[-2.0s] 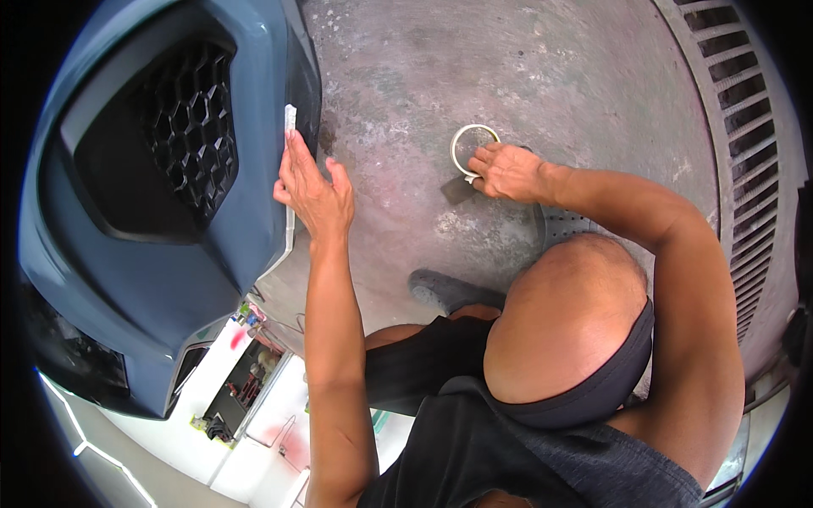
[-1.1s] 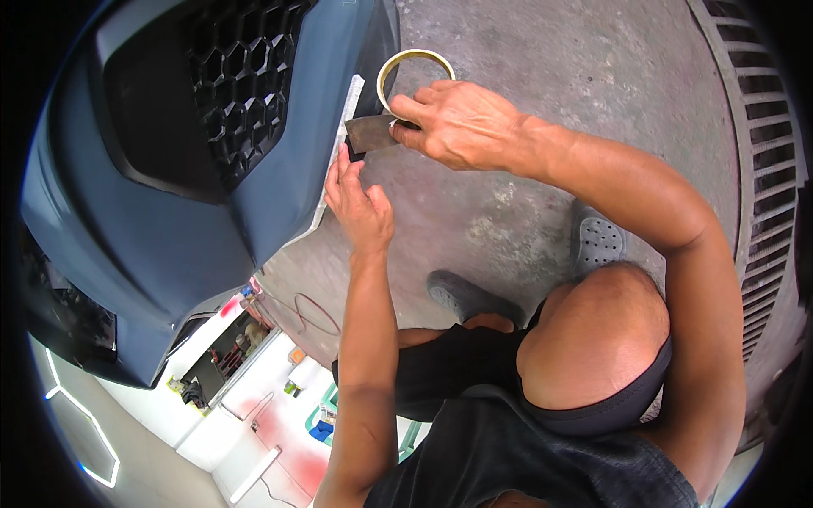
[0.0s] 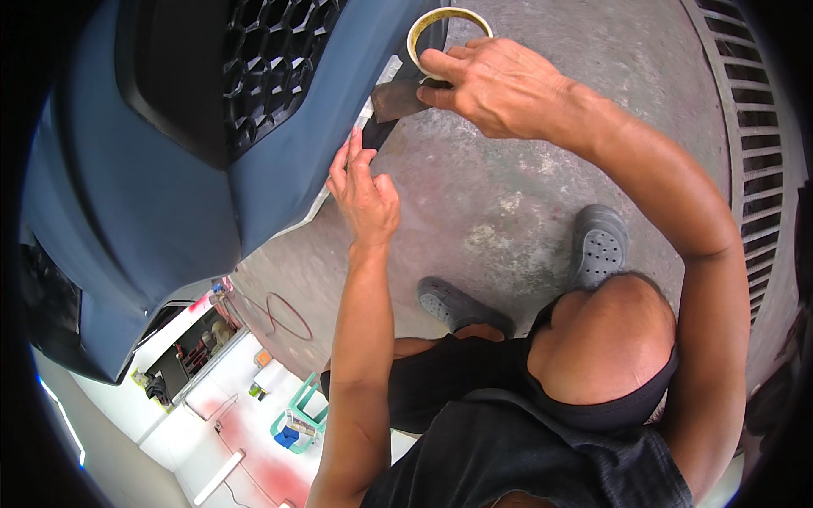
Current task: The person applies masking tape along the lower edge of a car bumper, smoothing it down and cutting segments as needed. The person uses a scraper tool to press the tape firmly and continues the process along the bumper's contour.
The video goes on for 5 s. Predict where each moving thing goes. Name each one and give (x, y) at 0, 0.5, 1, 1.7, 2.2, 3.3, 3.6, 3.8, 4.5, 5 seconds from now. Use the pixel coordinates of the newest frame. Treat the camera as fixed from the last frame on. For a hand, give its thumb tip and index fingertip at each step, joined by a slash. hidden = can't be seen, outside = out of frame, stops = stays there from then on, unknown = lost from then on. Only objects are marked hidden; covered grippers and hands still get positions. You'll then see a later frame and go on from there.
roll of masking tape: (450, 41) (445, 16) outside (632, 123) (569, 131) (540, 168) (540, 149) (526, 157) (535, 141) (541, 130)
metal scraper with dark handle: (409, 97) (404, 85) (424, 49) (584, 126) hidden (550, 153) stops
short strip of masking tape: hidden hidden hidden hidden hidden (500, 162) (497, 153) (474, 153) (497, 177) (432, 121)
left hand: (373, 176)/(375, 154) (373, 174)/(376, 152) (378, 173)/(380, 151) (434, 105)/(430, 66) (491, 139)/(492, 119) (474, 157)/(473, 158) (465, 152)/(471, 156) (496, 160)/(451, 145) (521, 175)/(473, 181) (456, 122)/(407, 119)
right hand: (456, 100)/(432, 91) (466, 72)/(432, 72) (494, 42)/(467, 39) (611, 151)/(597, 133) (592, 169)/(597, 78) (552, 181)/(517, 113) (555, 159)/(518, 93) (541, 173)/(512, 99) (533, 175)/(507, 158) (545, 115)/(530, 110)

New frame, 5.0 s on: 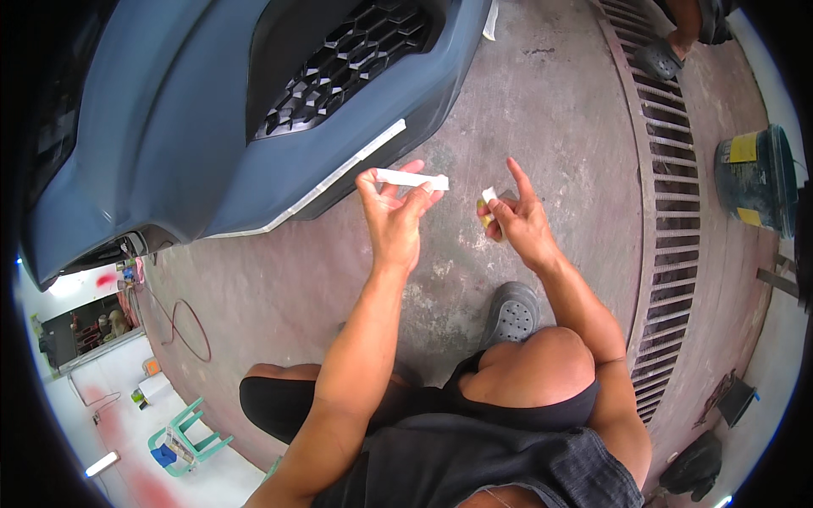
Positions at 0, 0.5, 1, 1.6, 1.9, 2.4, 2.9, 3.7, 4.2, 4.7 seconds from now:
roll of masking tape: (486, 210) (492, 160) (504, 100) (492, 88) (489, 85) (491, 85) (488, 86) (489, 85) stops
short strip of masking tape: (412, 179) (444, 171) (427, 116) (419, 116) (418, 115) (419, 115) (416, 115) (420, 113) stops
left hand: (430, 184)/(392, 171) (425, 178)/(414, 171) (403, 130)/(410, 132) (397, 128)/(401, 132) stops
right hand: (493, 198)/(482, 193) (473, 171)/(468, 177) (455, 101)/(466, 108) (447, 98)/(457, 108) (444, 96)/(462, 102) (443, 96)/(458, 100) (441, 97)/(453, 97) (446, 97)/(454, 100) (447, 98)/(453, 100) (453, 96)/(462, 98)

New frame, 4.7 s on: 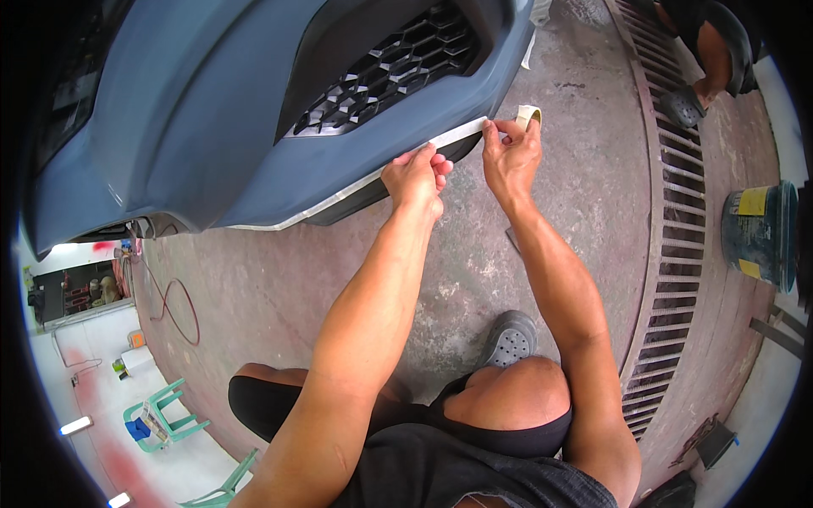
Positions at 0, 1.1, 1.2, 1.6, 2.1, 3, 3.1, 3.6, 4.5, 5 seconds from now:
roll of masking tape: (528, 121) (578, 146) (581, 148) (589, 154) (582, 152) (524, 136) (517, 125) (520, 115) (515, 122) (510, 119)
short strip of masking tape: (457, 133) (520, 139) (522, 140) (532, 145) (538, 148) (463, 153) (450, 147) (450, 136) stops
left hand: (431, 145)/(431, 148) (441, 188)/(423, 145) (444, 184)/(427, 140) (456, 178)/(443, 133) (459, 181)/(450, 141) (439, 165)/(441, 171) (426, 163)/(427, 169) (428, 150)/(428, 156) (428, 151)/(425, 155) (426, 148)/(426, 150)
right hand: (488, 122)/(496, 125) (547, 140)/(546, 145) (550, 140)/(548, 147) (558, 147)/(555, 154) (545, 150)/(544, 155) (497, 143)/(499, 143) (479, 135)/(483, 132) (478, 124)/(484, 123) stops

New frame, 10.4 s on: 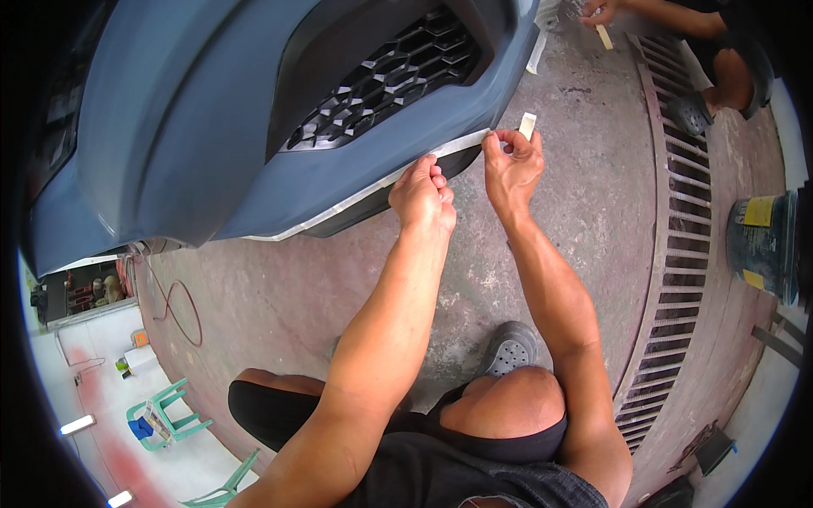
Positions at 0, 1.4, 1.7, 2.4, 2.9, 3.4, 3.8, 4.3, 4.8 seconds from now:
roll of masking tape: (527, 127) (515, 123) (516, 121) (521, 119) (518, 122) (510, 125) (513, 124) (515, 124) (521, 139)
short strip of masking tape: (460, 142) (451, 142) (451, 142) (450, 143) (451, 142) (440, 141) (441, 135) (445, 137) (428, 127)
left hand: (434, 154)/(429, 160) (425, 157)/(424, 163) (426, 157)/(425, 164) (429, 156)/(427, 162) (428, 156)/(427, 162) (414, 151)/(412, 161) (413, 146)/(409, 153) (419, 150)/(414, 157) (403, 142)/(399, 146)
right hand: (489, 134)/(494, 137) (479, 131)/(487, 135) (477, 128)/(484, 129) (480, 128)/(487, 131) (477, 128)/(486, 134) (468, 128)/(474, 128) (470, 124)/(473, 127) (471, 126)/(477, 124) (488, 140)/(484, 127)

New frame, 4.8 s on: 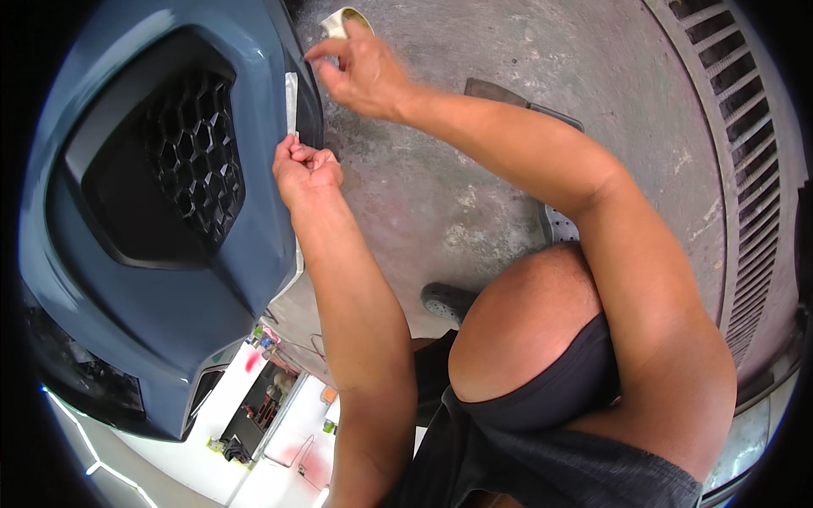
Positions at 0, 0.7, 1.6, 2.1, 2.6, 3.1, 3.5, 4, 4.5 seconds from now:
roll of masking tape: (349, 25) (334, 29) (343, 33) (347, 28) (345, 28) (347, 24) (343, 21) (356, 12) outside
left hand: (288, 133)/(288, 140) (291, 132)/(293, 140) (298, 128)/(299, 141) (299, 125)/(301, 137) (300, 127)/(306, 137) (301, 125)/(305, 133) (302, 121)/(305, 133) (313, 166)/(304, 166) (338, 139)/(304, 105)
right hand: (320, 65)/(312, 58) (295, 74)/(297, 71) (300, 66)/(311, 66) (306, 61)/(315, 60) (304, 61)/(313, 62) (307, 55)/(319, 53) (305, 59)/(314, 53) (343, 65)/(297, 63) (360, 17)/(321, 13)

